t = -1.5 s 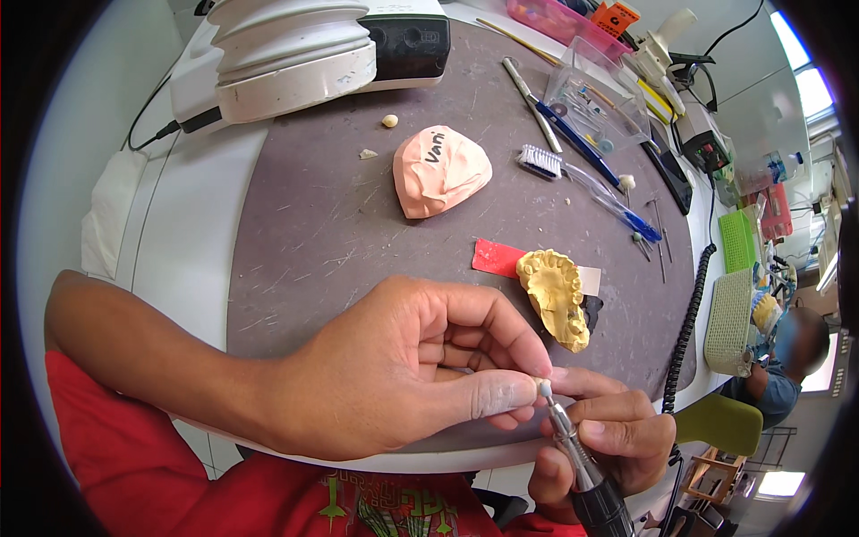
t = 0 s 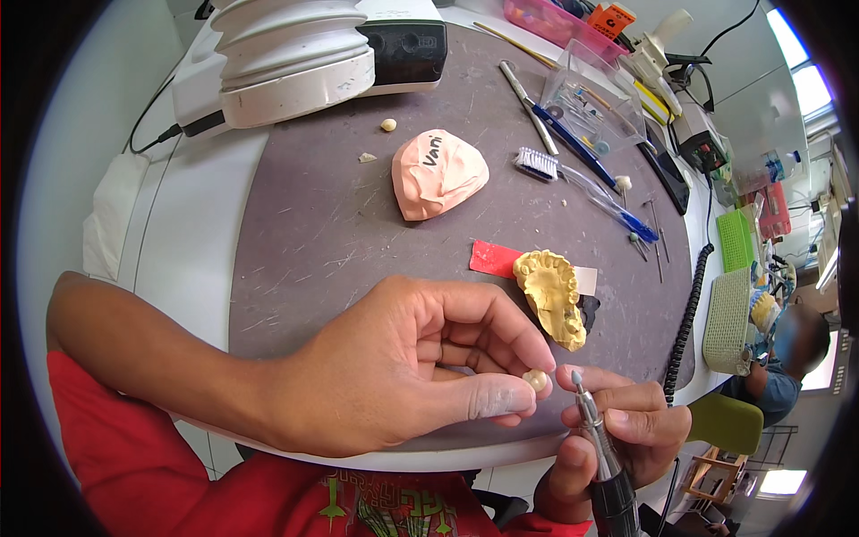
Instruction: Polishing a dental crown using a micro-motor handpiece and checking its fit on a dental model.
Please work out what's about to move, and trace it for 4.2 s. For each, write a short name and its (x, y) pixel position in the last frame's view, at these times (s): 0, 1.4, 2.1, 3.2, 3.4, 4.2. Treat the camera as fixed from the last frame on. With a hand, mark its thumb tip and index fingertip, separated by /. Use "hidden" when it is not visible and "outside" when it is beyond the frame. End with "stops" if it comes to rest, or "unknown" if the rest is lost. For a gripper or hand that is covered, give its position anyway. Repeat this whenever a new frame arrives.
black and silver micro-motor handpiece: (605, 470) (575, 489) (594, 481) (590, 471) stops
right hand: (566, 449)/(624, 415) (515, 474)/(586, 453) (539, 468)/(606, 426) (522, 463)/(598, 419) unknown

